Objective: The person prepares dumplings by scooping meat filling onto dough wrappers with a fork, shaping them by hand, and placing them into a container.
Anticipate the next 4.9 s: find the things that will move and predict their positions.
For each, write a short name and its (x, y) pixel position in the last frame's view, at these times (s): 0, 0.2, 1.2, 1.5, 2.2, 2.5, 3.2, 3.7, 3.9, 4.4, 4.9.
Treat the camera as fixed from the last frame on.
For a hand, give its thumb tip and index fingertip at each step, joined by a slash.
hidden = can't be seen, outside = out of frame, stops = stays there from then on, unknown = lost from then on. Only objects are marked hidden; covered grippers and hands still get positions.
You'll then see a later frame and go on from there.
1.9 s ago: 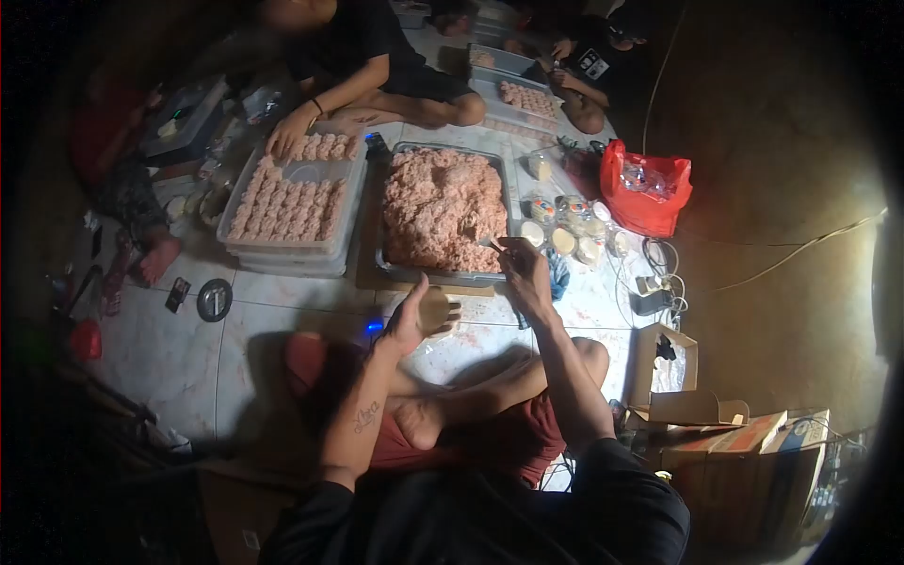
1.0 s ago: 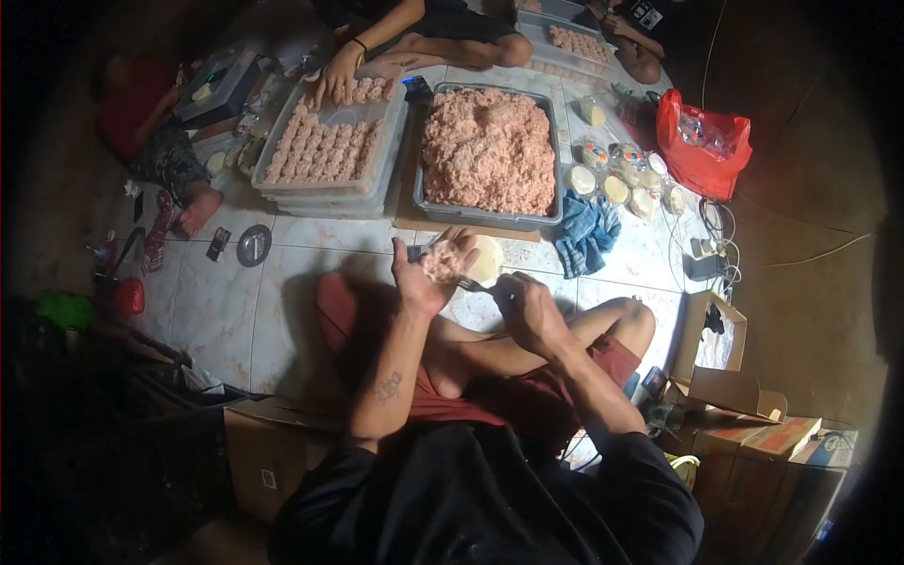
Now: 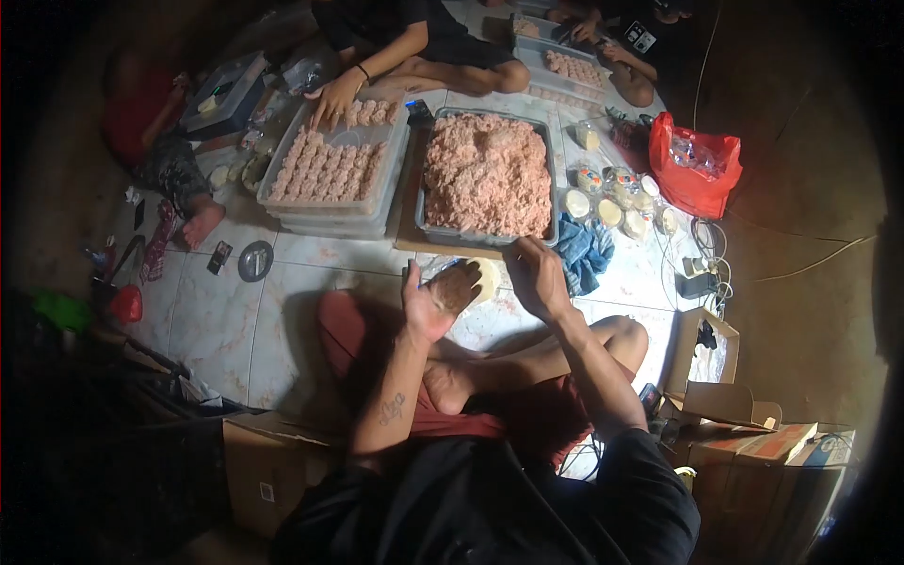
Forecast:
metal fork: (504, 247) (488, 291) (517, 225) (539, 194) (537, 164) (540, 176) (548, 208) (498, 296) (491, 294) (472, 260) (486, 294)
dough wrapper with meat filling: (451, 288) (448, 287) (446, 298) (435, 300) (436, 305) (440, 301) (429, 310) (461, 286) (456, 298) (458, 300) (455, 268)
left hand: (408, 258)/(463, 260) (404, 251)/(468, 256) (410, 271)/(452, 268) (406, 270)/(450, 278) (417, 276)/(452, 284) (421, 273)/(448, 280) (405, 282)/(436, 290) (422, 254)/(478, 258) (423, 258)/(475, 265) (471, 315)/(480, 283) (488, 284)/(472, 272)
right hand: (517, 256)/(514, 252) (511, 304)/(497, 291) (522, 232)/(520, 234) (535, 194)/(537, 197) (535, 162)/(540, 167) (552, 213)/(554, 211) (561, 222)/(558, 211) (522, 311)/(505, 292) (518, 306)/(509, 293) (475, 284)/(472, 274) (496, 301)/(486, 304)

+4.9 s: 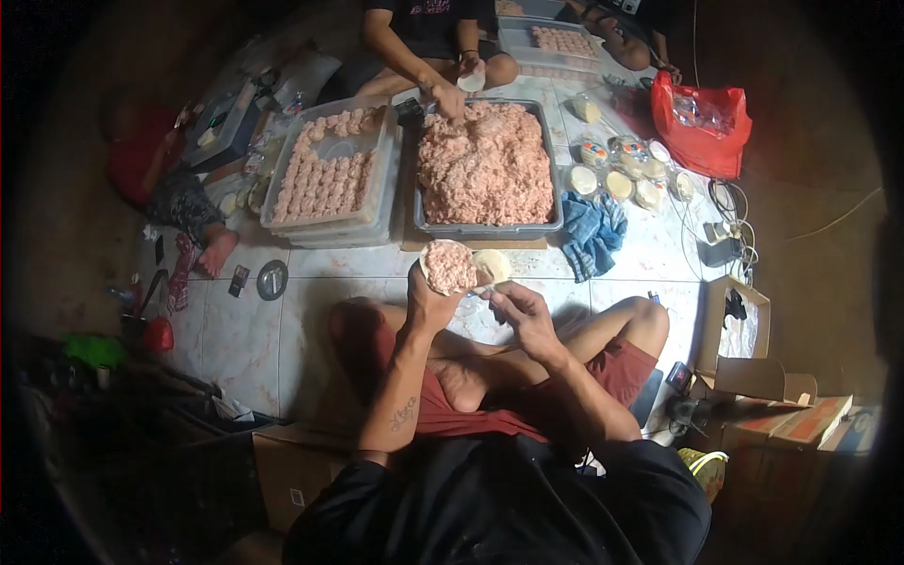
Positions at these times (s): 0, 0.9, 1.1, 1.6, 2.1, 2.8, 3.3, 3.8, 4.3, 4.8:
metal fork: (483, 290) (532, 209) (558, 213) (479, 282) (485, 295) (481, 296) (480, 292) (499, 290) (497, 283) (499, 281)
dough wrapper with meat filling: (448, 267) (434, 279) (433, 278) (442, 272) (428, 275) (453, 280) (443, 271) (454, 283) (448, 285) (448, 279)
left hand: (483, 280)/(466, 269) (464, 281)/(448, 271) (465, 277)/(450, 269) (472, 280)/(454, 261) (476, 288)/(451, 263) (487, 289)/(471, 278) (488, 290)/(457, 258) (489, 302)/(470, 278) (482, 289)/(462, 277) (479, 292)/(460, 272)
right hand: (494, 296)/(485, 300) (540, 212)/(542, 213) (568, 224)/(571, 219) (495, 294)/(492, 287) (488, 318)/(475, 323) (487, 310)/(478, 302) (497, 315)/(488, 308) (522, 310)/(519, 304) (525, 308)/(524, 302) (522, 306)/(517, 297)

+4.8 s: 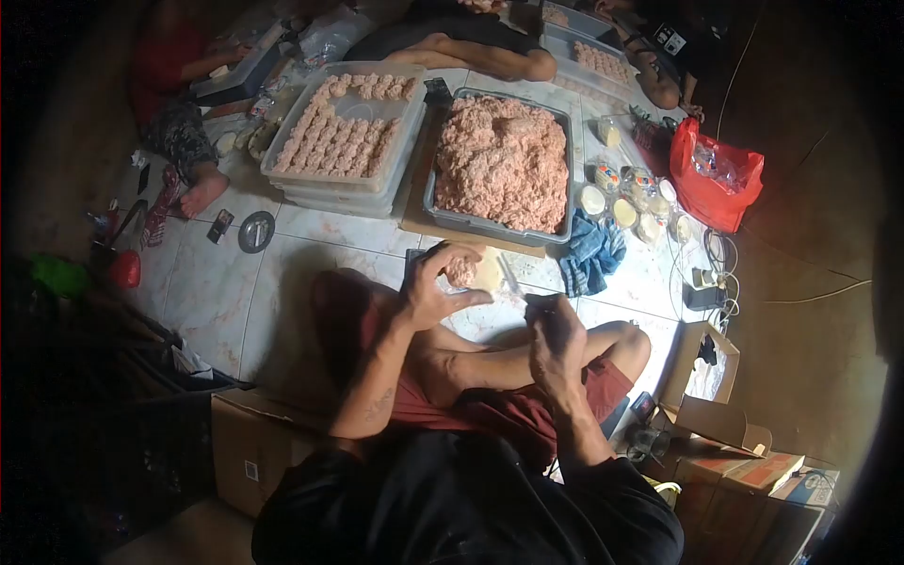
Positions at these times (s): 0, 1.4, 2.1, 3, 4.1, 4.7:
metal fork: (514, 284) (531, 222) hidden hidden (451, 188) (524, 220)
dough wrapper with meat filling: (459, 270) (447, 253) (414, 200) (342, 99) (333, 98) (333, 98)
left hand: (487, 290)/(472, 265) (467, 261)/(461, 252) (395, 179)/(426, 187) (415, 230)/(426, 233) (416, 222)/(420, 229) (474, 289)/(476, 273)
right hand: (532, 313)/(529, 304) (548, 225)/(550, 230) (456, 198)/(457, 168) (332, 93)/(351, 78) (421, 105)/(428, 109) (526, 216)/(533, 222)

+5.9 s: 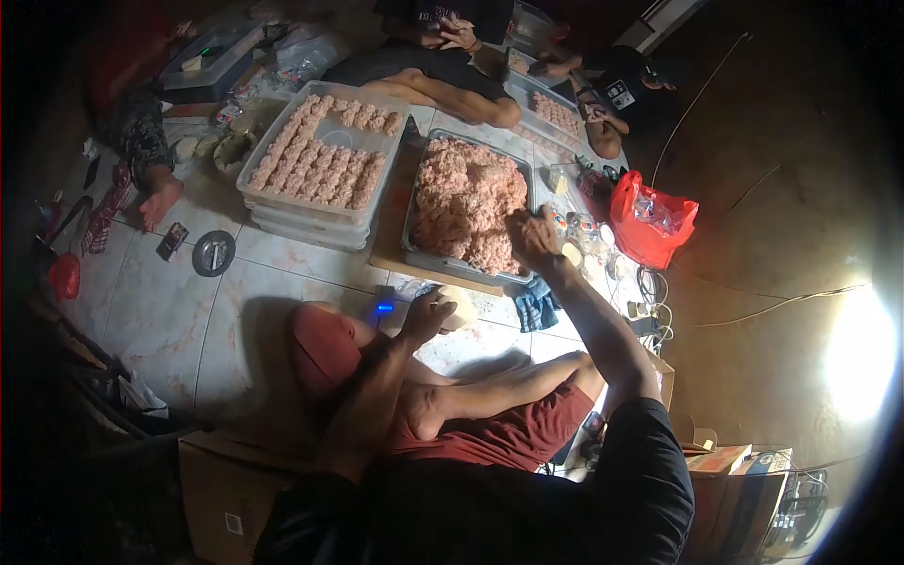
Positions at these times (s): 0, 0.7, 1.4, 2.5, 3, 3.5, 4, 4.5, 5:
metal fork: (510, 219) (506, 217) (474, 313) (482, 321) (497, 297) (493, 315) (489, 329) (477, 343) (479, 340)
dough wrapper with meat filling: (452, 305) (453, 306) (444, 295) (436, 316) (475, 325) (461, 307) (456, 309) (465, 308) (473, 320)
left hand: (454, 302)/(455, 302) (454, 301)/(455, 301) (411, 258)/(462, 264) (405, 278)/(453, 290) (482, 337)/(489, 309) (492, 324)/(474, 299) (479, 326)/(468, 304) (496, 336)/(479, 307) (504, 340)/(489, 319)
right hand: (515, 238)/(511, 229) (517, 225)/(513, 227) (492, 326)/(484, 316) (500, 333)/(497, 325) (496, 320)/(489, 319) (502, 327)/(499, 317) (493, 342)/(487, 329) (482, 357)/(469, 352) (484, 356)/(477, 348)

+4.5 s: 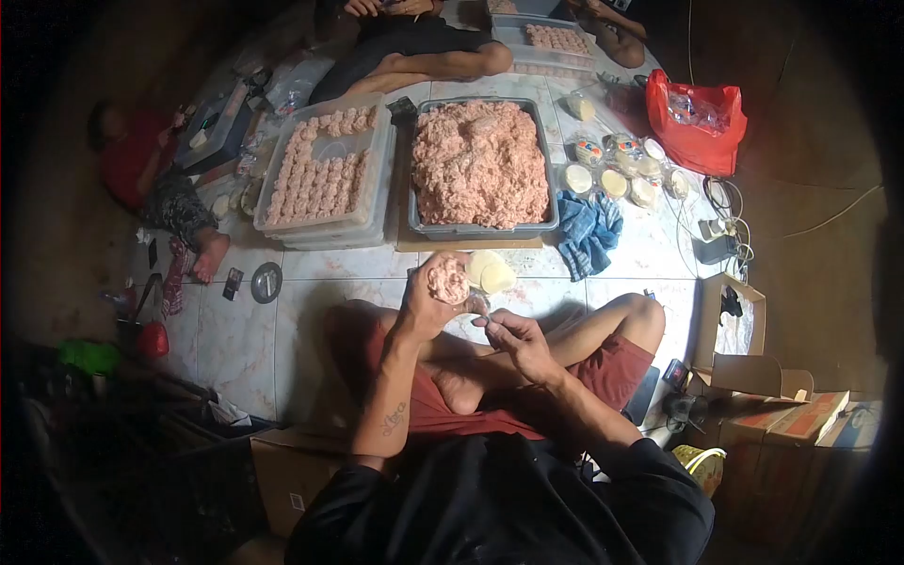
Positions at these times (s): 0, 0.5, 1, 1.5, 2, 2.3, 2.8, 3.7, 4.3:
metal fork: (482, 311) (481, 308) (496, 298) (493, 282) (508, 204) (506, 226) (481, 265) (491, 208) (445, 274)
left hand: (489, 302)/(466, 274) (494, 306)/(473, 286) (477, 296)/(466, 266) (472, 286)/(454, 259) (472, 296)/(454, 262) (472, 292)/(449, 270) (460, 299)/(450, 275) (445, 292)/(426, 283) (458, 265)/(440, 266)
right hand: (488, 326)/(476, 322) (489, 324)/(481, 317) (502, 320)/(492, 313) (526, 301)/(518, 289) (528, 222)/(525, 212) (522, 227)/(521, 225) (517, 278)/(510, 267) (498, 226)/(491, 215) (478, 282)/(472, 279)

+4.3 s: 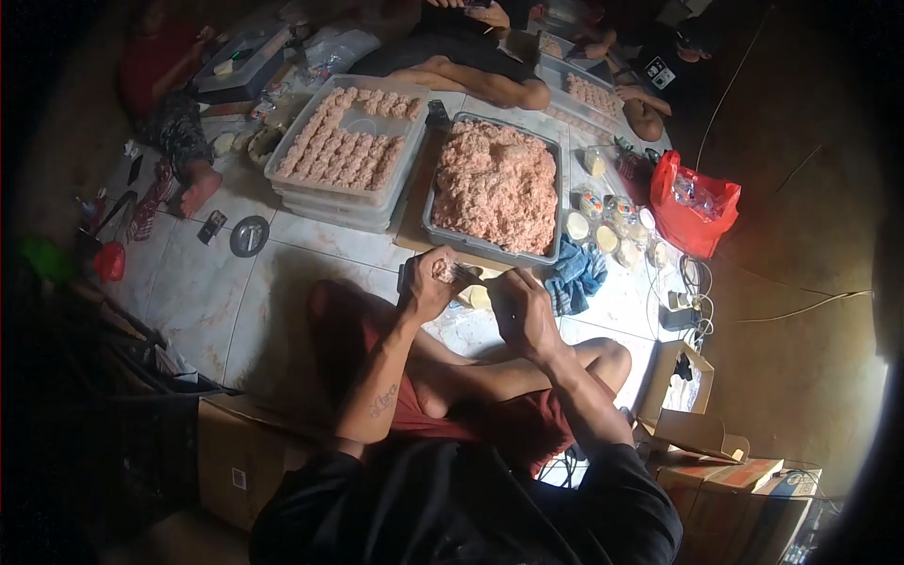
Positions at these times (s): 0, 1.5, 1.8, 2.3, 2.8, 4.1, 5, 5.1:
metal fork: (473, 277) (531, 281) (530, 283) (542, 275) (536, 248) (515, 245) (488, 275) (498, 276)
dough wrapper with meat filling: (444, 268) (403, 270) (406, 270) (411, 269) (411, 269) (411, 269) hidden hidden
dough wrapper with meat filling: hidden hidden hidden hidden (469, 278) (484, 251) (468, 278) (476, 277)
left hand: (473, 273)/(455, 269) (418, 277)/(416, 261) (418, 278)/(418, 261) (467, 299)/(471, 278) (484, 306)/(488, 289) (436, 217)/(491, 220) (437, 229)/(494, 256) (439, 230)/(497, 255)
right hand: (503, 292)/(498, 288) (545, 293)/(545, 291) (544, 296)/(544, 293) (549, 284)/(550, 282) (535, 252)/(534, 256) (529, 256)/(529, 255) (521, 289)/(509, 273) (520, 287)/(514, 272)

